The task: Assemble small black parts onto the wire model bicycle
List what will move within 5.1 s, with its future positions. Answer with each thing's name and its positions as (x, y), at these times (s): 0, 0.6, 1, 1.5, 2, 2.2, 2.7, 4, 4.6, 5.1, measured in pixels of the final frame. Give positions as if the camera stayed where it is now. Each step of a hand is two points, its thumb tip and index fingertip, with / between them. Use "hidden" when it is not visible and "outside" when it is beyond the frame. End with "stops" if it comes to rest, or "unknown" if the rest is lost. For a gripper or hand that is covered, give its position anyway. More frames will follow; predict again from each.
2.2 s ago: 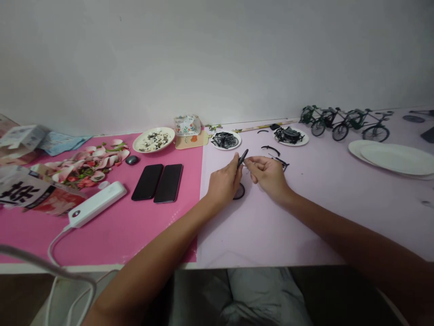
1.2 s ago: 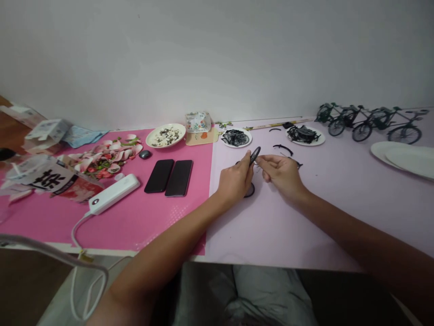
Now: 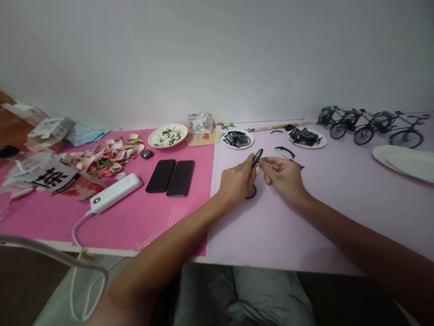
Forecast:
black wire model bicycle: (254, 166) (254, 165) (254, 165) (254, 165) (254, 165) (254, 165) (254, 167) (251, 174) stops
left hand: (254, 168)/(252, 154) (255, 168)/(253, 154) (255, 168)/(252, 153) (255, 167)/(253, 154) (255, 168)/(253, 153) (255, 167)/(253, 152) (263, 160)/(264, 160) stops

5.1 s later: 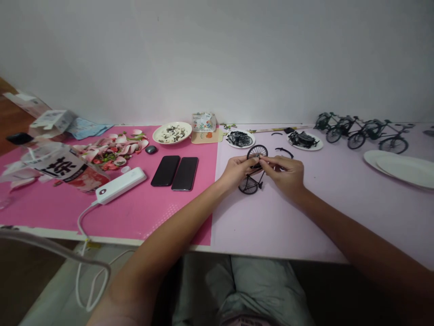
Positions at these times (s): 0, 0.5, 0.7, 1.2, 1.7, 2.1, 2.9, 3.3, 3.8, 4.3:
black wire model bicycle: (254, 168) (258, 165) (259, 163) stops
left hand: (263, 159)/(264, 158) (267, 158)/(266, 156) (264, 160)/(267, 158) (262, 168)/(265, 149) (261, 167)/(263, 147) (257, 166)/(266, 147) (254, 165)/(264, 148) (259, 166)/(263, 150) (252, 165)/(263, 150) (258, 166)/(266, 148)
right hand: (262, 162)/(259, 159) (266, 159)/(262, 159) (266, 159)/(262, 159) (270, 156)/(265, 155) stops

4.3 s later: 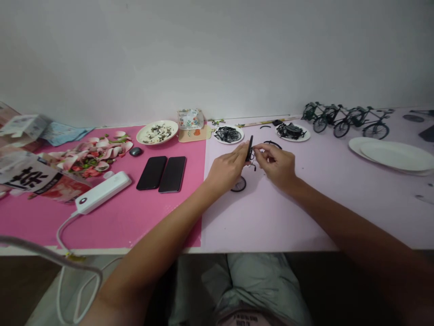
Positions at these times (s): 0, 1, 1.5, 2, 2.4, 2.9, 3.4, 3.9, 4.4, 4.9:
left hand: (246, 162)/(252, 142) (249, 162)/(249, 144) (248, 159)/(242, 146) (246, 159)/(242, 147) (245, 159)/(242, 146) (244, 159)/(243, 145) (243, 159)/(244, 144) (245, 158)/(244, 144) (247, 156)/(249, 149) (246, 157)/(246, 150)

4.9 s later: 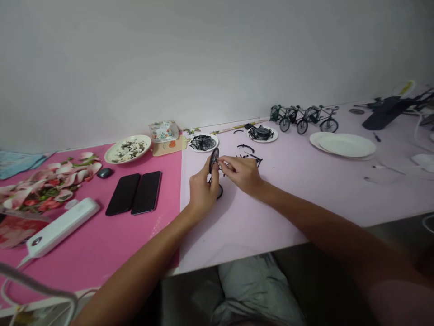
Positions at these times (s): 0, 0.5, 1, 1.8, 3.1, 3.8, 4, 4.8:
left hand: (216, 166)/(217, 158) (218, 172)/(217, 156) (218, 170)/(215, 151) (213, 171)/(214, 153) (208, 172)/(215, 148) (216, 170)/(215, 150) (219, 170)/(216, 150) (219, 169)/(215, 155)

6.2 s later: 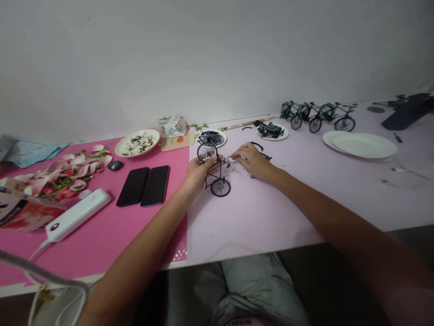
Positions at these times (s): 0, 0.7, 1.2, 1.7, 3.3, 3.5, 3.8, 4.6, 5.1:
black wire model bicycle: (212, 166) (210, 165) (210, 165) (210, 165) (214, 165) (214, 165) (212, 164) (221, 158) (225, 160)
left hand: (219, 154)/(217, 156) (218, 157)/(216, 156) (217, 158)/(216, 156) (217, 158)/(215, 155) (223, 157)/(220, 158) (223, 157)/(220, 157) (222, 156)/(216, 154) (223, 164)/(217, 155) (222, 161)/(222, 159)
right hand: (236, 159)/(229, 159) (233, 167)/(227, 166) (236, 166)/(229, 165) (245, 167)/(234, 167) (245, 165)/(241, 167) unknown

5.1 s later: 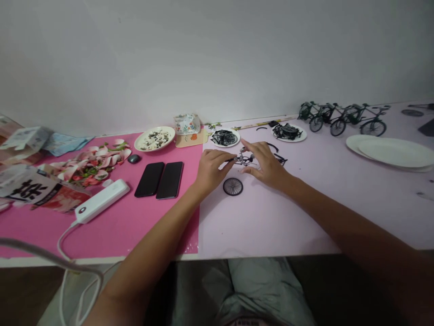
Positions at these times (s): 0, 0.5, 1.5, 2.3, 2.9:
right hand: (239, 174)/(237, 142) (245, 160)/(244, 162) (244, 158)/(245, 159) (248, 153)/(249, 153) (250, 151)/(250, 148)

